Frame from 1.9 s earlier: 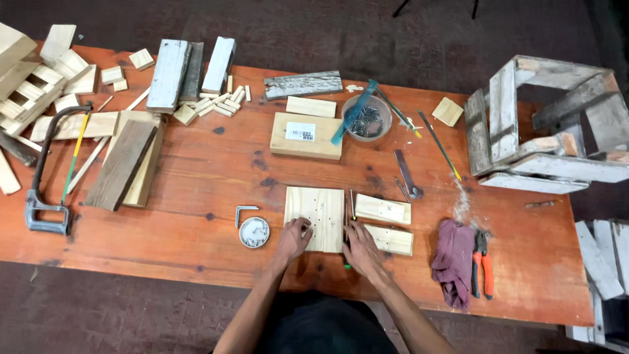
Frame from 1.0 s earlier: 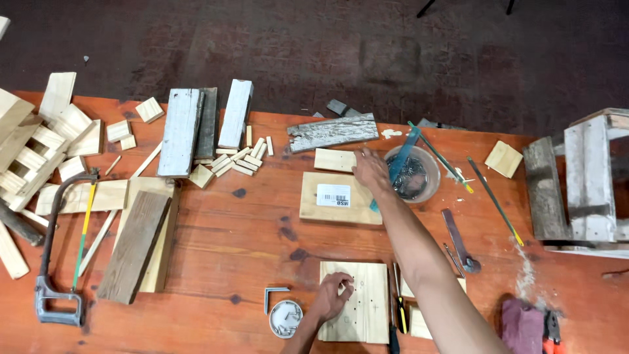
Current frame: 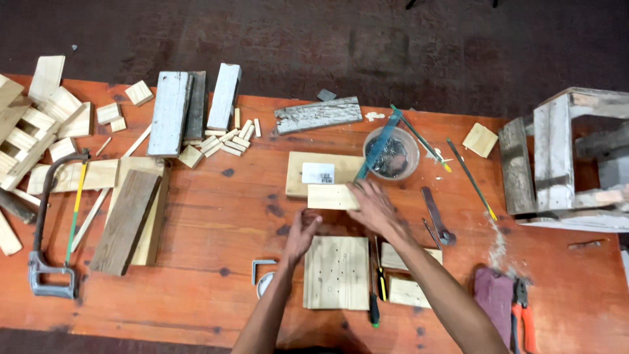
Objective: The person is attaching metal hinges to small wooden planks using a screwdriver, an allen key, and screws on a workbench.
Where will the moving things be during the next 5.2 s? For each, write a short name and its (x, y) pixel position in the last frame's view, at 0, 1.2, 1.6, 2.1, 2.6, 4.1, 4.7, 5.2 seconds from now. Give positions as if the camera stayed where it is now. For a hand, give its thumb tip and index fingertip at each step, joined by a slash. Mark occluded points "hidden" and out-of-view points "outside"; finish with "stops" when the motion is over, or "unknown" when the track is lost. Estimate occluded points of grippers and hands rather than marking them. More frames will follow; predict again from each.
small pale wooden plank: (336, 197) (333, 273) (344, 288) (340, 273) (334, 273) stops
left hand: (321, 217)/(309, 207) (349, 289)/(349, 260) (345, 300)/(344, 278) (321, 274)/(319, 260) (314, 273)/(305, 260) (257, 258)/(251, 255) stops
right hand: (348, 213)/(347, 186) (342, 301)/(362, 264) (365, 292)/(379, 277) (360, 292)/(375, 263) (350, 291)/(364, 263) (355, 290)/(363, 267) stops

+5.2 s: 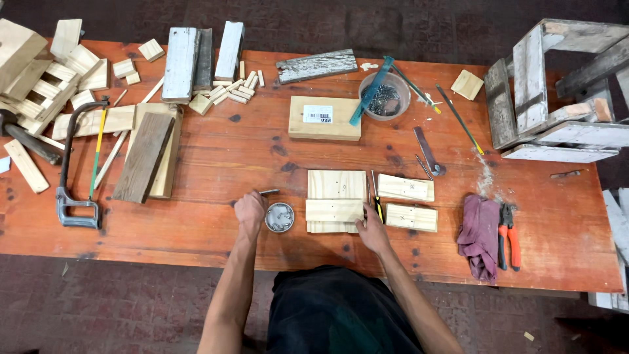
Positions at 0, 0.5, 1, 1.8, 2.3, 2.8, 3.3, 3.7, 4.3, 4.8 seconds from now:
metal L-shaped bracket: (261, 195) (334, 214) (350, 218) (352, 215) (344, 202) (342, 202) stops
left hand: (261, 197)/(255, 200) (326, 203)/(324, 203) (326, 202)/(323, 195) (332, 222)/(327, 216) (332, 213)/(330, 206) (331, 213)/(331, 207) (328, 199)/(333, 194) (327, 200)/(333, 195) (330, 210)/(321, 201) (331, 204)/(331, 188)
right hand: (356, 219)/(363, 202) (338, 225)/(339, 202) (357, 220)/(354, 218) (349, 212)/(351, 215) (339, 204)/(345, 201) (345, 204)/(347, 200) (342, 209)/(346, 203) (343, 199)/(346, 205) (345, 204)/(348, 205) (343, 207)/(341, 213)

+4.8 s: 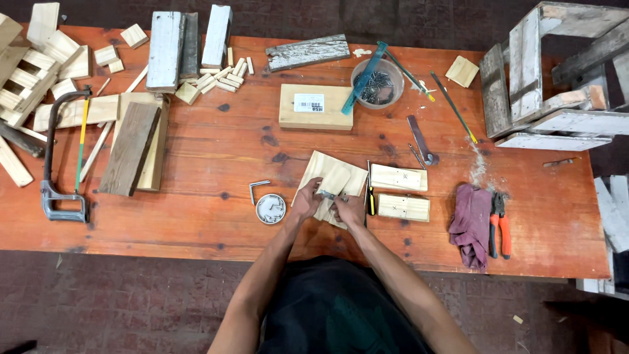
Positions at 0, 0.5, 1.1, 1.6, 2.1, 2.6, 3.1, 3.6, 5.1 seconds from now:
small pale wooden plank: (330, 191) (332, 192) (330, 193) (331, 193) (331, 193) (330, 190) (330, 187) (330, 187) (341, 162)
metal L-shaped bracket: (329, 196) (332, 192) (328, 195) (329, 195) (329, 195) (328, 193) (328, 192) (328, 192) (336, 174)
left hand: (323, 195)/(323, 178) (326, 182)/(330, 173) (324, 183)/(329, 174) (324, 183)/(329, 175) (325, 182)/(330, 176) (324, 180)/(330, 173) (325, 181)/(331, 174) (325, 181)/(332, 173) (336, 161)/(341, 153)
right hand: (335, 198)/(332, 204) (335, 201)/(327, 215) (329, 203)/(327, 216) (330, 202)/(329, 215) (330, 203)/(330, 215) (329, 202)/(331, 214) (327, 202)/(328, 215) (328, 202)/(328, 215) (341, 183)/(341, 180)

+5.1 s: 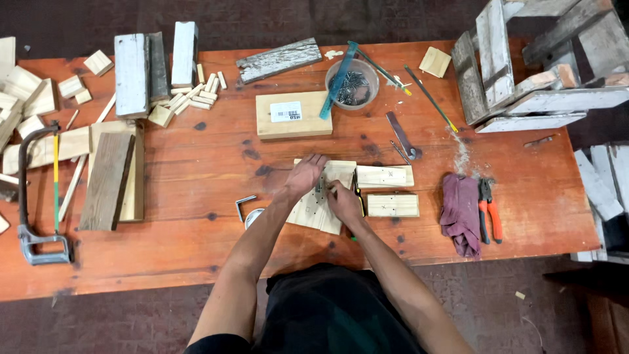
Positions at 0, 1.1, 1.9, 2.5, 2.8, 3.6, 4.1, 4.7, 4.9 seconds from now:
small pale wooden plank with X mark: (385, 176) (385, 176) (385, 176) (385, 176) (385, 176) (385, 176) (384, 174) (368, 188) (349, 204)
right hand: (328, 192)/(329, 187) (327, 205)/(321, 191) (327, 206)/(320, 191) (327, 205)/(320, 191) (327, 204)/(319, 190) (327, 203)/(321, 189) (387, 182)/(386, 163) (361, 206)/(373, 201) (343, 212)/(352, 215)

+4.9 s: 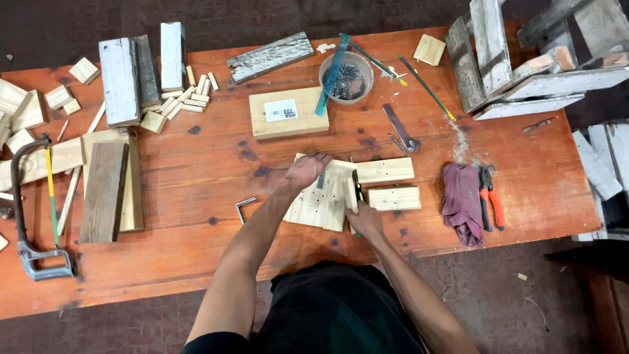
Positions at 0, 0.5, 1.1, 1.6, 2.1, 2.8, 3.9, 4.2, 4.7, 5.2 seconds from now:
small pale wooden plank: (326, 163) (328, 163) (328, 162) (328, 162) (328, 161) (326, 163) (309, 201) (304, 208) (295, 222) (312, 219)
metal L-shaped bracket: (320, 180) (320, 180) (322, 179) (322, 179) (322, 179) (323, 178) (311, 205) (311, 208) (319, 209) (320, 210)
small pale wooden plank with X mark: (351, 201) (347, 188) (347, 188) (348, 186) (347, 186) (351, 186) (388, 167) stops
left hand: (323, 165)/(331, 157) (322, 167)/(330, 159) (323, 169)/(329, 160) (321, 165)/(328, 157) (318, 163)/(328, 157) (316, 164)/(327, 149) (299, 198)/(297, 190) (295, 208)/(294, 199) (284, 220)/(285, 211) (308, 219)/(305, 207)
right hand: (345, 210)/(355, 211) (336, 195)/(349, 195) (339, 192)/(349, 192) (339, 190)/(349, 191) (338, 190)/(350, 191) (342, 195)/(355, 191) (325, 227)/(323, 207) (321, 216)/(317, 214) (330, 215)/(327, 216) (329, 219)/(326, 219)

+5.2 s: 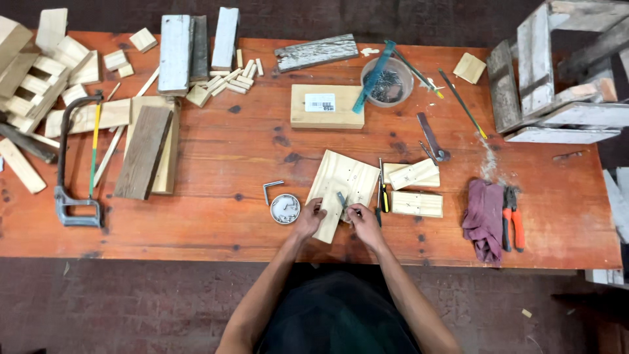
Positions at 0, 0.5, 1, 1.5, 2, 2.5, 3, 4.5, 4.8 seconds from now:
small pale wooden plank: (330, 210) (343, 200) (362, 200) (361, 199) (368, 197) (370, 204) (417, 211) (417, 201) (417, 201)
metal L-shaped bracket: (342, 201) (418, 183) hidden hidden hidden hidden hidden hidden hidden
small pale wooden plank with holes: (417, 204) (417, 204) (413, 201) (415, 200) (418, 202) (427, 195) (435, 189) (380, 194) (377, 195)
left hand: (326, 209)/(325, 199) (337, 194)/(337, 188) (379, 217)/(354, 192) (362, 190)/(375, 195) (383, 209)/(367, 188) (375, 220)/(364, 193) (416, 225)/(417, 202) (363, 214)/(354, 181) (362, 215)/(354, 184)
right hand: (350, 210)/(346, 210) (419, 183)/(413, 195) (417, 214)/(419, 188) (417, 216)/(422, 192) (423, 217)/(423, 188) (431, 210)/(431, 185) (436, 206)/(436, 177) (427, 214)/(423, 188) (432, 211)/(429, 186)

